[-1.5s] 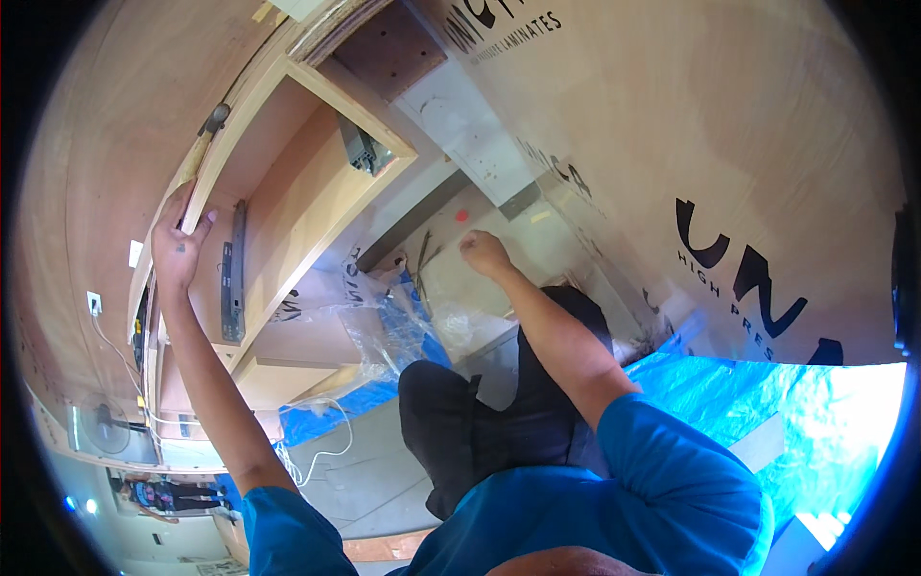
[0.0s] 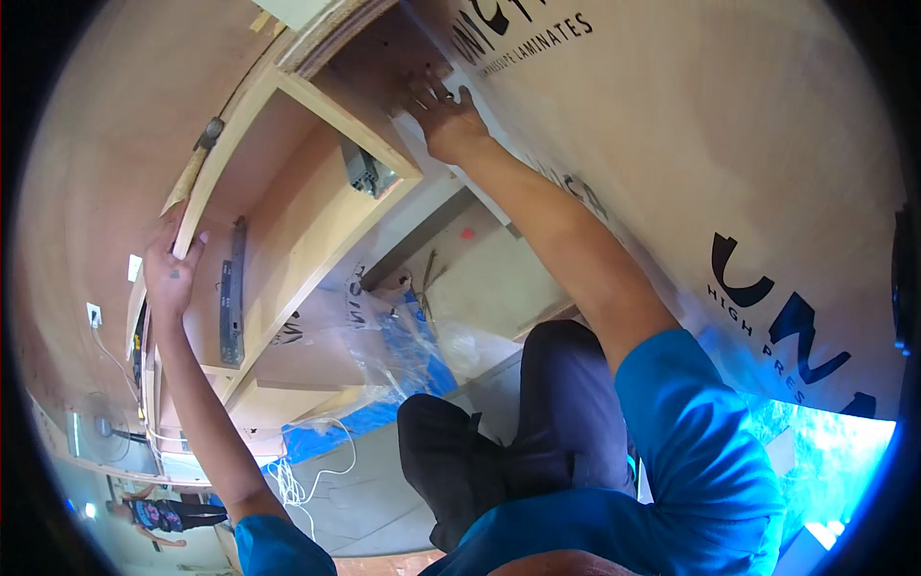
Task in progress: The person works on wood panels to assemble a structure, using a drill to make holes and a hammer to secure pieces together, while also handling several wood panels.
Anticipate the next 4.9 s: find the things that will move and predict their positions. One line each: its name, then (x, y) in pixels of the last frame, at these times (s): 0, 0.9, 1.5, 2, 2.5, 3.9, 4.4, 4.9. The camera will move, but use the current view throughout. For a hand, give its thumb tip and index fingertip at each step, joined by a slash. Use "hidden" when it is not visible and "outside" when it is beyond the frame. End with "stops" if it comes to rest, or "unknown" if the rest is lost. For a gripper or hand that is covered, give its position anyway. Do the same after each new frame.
small thick plywood panel: (328, 26) (353, 1) outside outside (363, 1) outside (359, 7) outside
right hand: (432, 124)/(401, 93) outside outside outside outside outside outside/(346, 2) (362, 166)/(366, 104)

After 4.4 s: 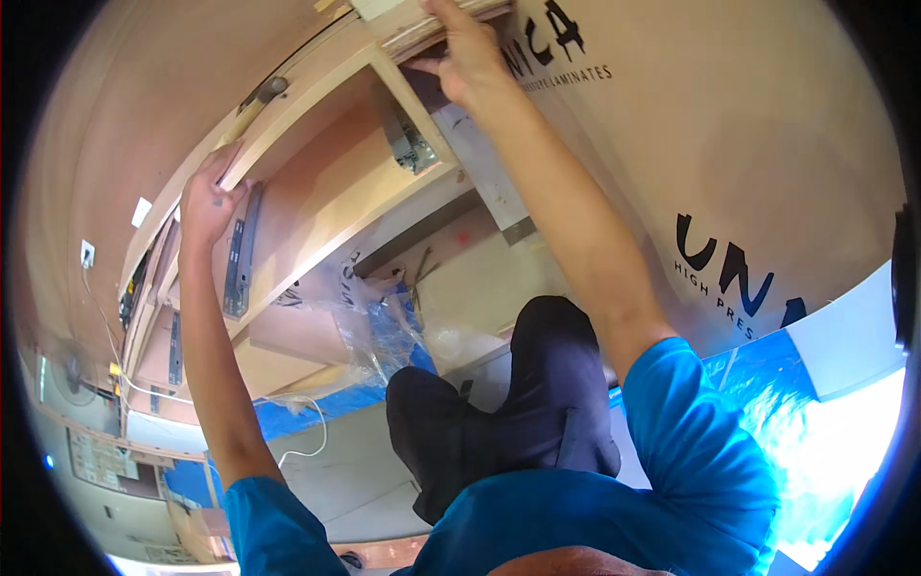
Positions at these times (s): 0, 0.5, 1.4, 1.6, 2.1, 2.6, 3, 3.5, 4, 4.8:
claw hammer with wooden handle: (240, 125) (240, 125) (238, 116) (251, 242) (541, 181) (530, 128) (539, 87) (520, 89) (514, 130) (518, 147)
left hand: (243, 182)/(239, 142) (231, 187)/(233, 147) (235, 129)/(221, 128) (270, 265)/(281, 258) (552, 178)/(555, 182) (541, 124)/(539, 125) (537, 127)/(538, 131) (512, 92)/(520, 97) (509, 117)/(515, 117) (526, 134)/(527, 139)
right hand: (430, 2)/(422, 9) (403, 147)/(416, 97) (426, 149)/(432, 104) (461, 168)/(467, 123) unknown

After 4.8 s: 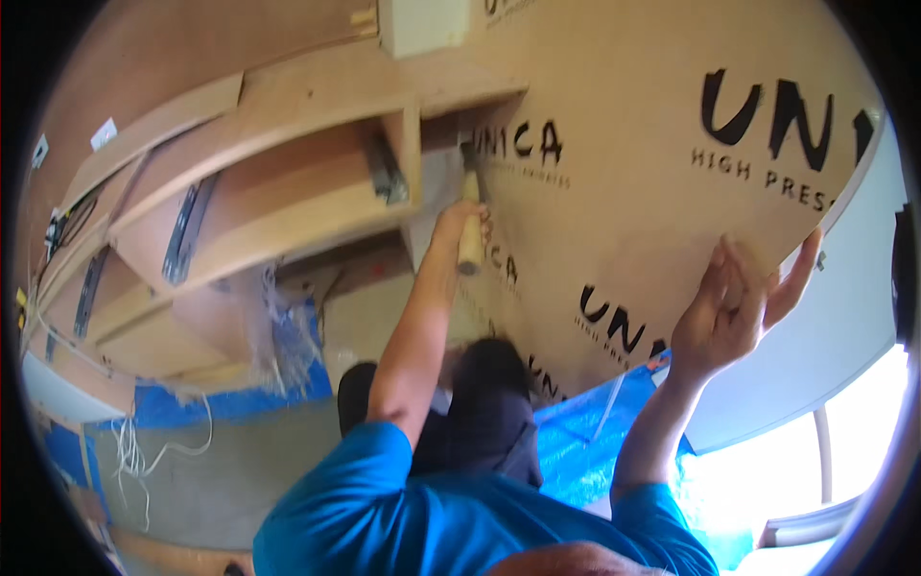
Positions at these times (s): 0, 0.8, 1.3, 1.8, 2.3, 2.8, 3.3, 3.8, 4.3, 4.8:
claw hammer with wooden handle: (471, 209) (474, 215) (469, 199) (463, 202) (432, 312) (395, 374) (361, 401) (315, 421) (199, 369) (244, 342)
small thick plywood panel: (463, 81) (463, 81) (463, 81) (458, 62) (356, 44) (389, 11) (290, 50) (260, 92) (263, 86) outside
left hand: (480, 201)/(479, 204) (484, 203)/(485, 204) (477, 182)/(478, 175) (474, 203)/(475, 193) (444, 320)/(453, 276) (401, 402)/(405, 356) (370, 429)/(368, 386) (327, 446)/(321, 405) (225, 386)/(198, 332) (279, 364)/(244, 314)
right hand: (724, 250)/(725, 238) (726, 252)/(725, 241) (725, 299)/(730, 294) (470, 49)/(485, 48) (342, 67)/(342, 30) outside (348, 24)/(346, 26) (341, 46)/(347, 49) (272, 81)/(271, 63) outside

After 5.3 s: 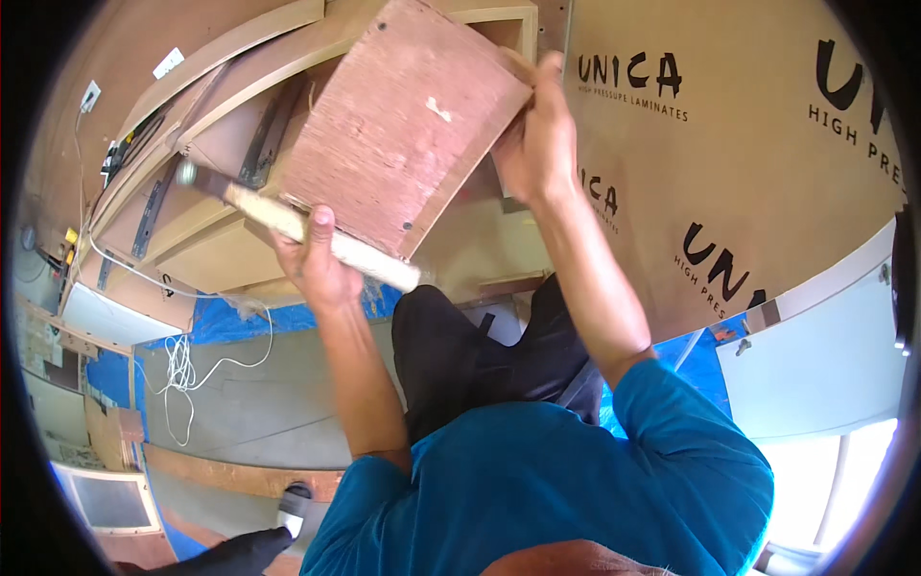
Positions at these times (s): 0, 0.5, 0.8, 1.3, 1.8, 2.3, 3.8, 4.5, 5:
claw hammer with wooden handle: (288, 223) (358, 272) (317, 254) (400, 283) (396, 324) (363, 354) (326, 10) (343, 13) (292, 35)
small thick plywood panel: (403, 130) (422, 170) (412, 199) (414, 188) (403, 209) (429, 192) (481, 327) stops
left hand: (322, 211)/(294, 185) (385, 255)/(360, 232) (336, 248)/(312, 237) (420, 306)/(383, 270) (409, 346)/(381, 327) (389, 350)/(380, 340) (356, 6)/outside (369, 4)/(350, 3) (325, 24)/(303, 23)
right hand: (552, 62)/(495, 57) (499, 109)/(468, 106) (473, 163)/(455, 165) (462, 179)/(460, 178) (453, 196)/(457, 184) (470, 227)/(471, 187) (516, 75)/(534, 47) (524, 77)/(524, 57) (516, 78)/(517, 57)

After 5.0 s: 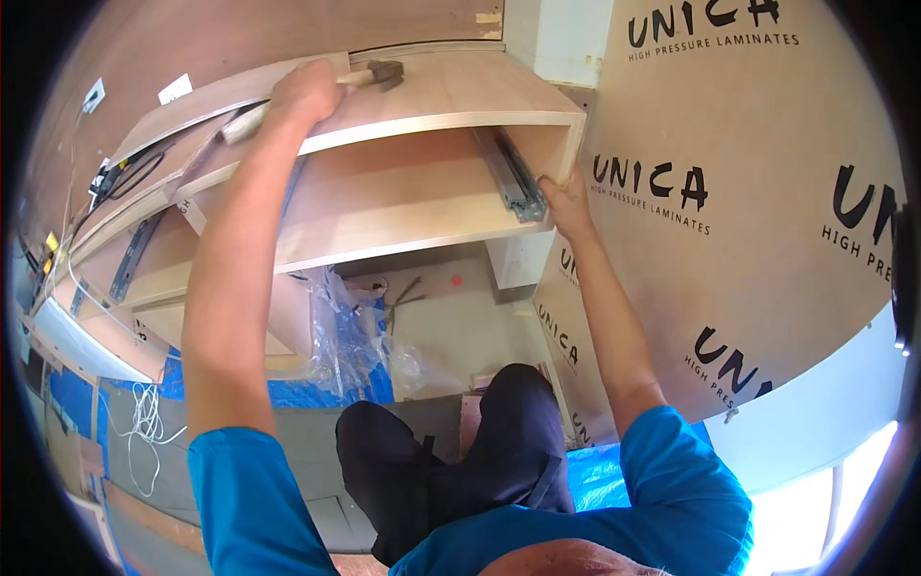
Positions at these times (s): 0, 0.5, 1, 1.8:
long thin plywood strip: (216, 95) (216, 95) (216, 95) (222, 74)
left hand: (352, 90)/(328, 83) (329, 62)/(309, 49) (135, 157)/(133, 167) (156, 87)/(154, 87)

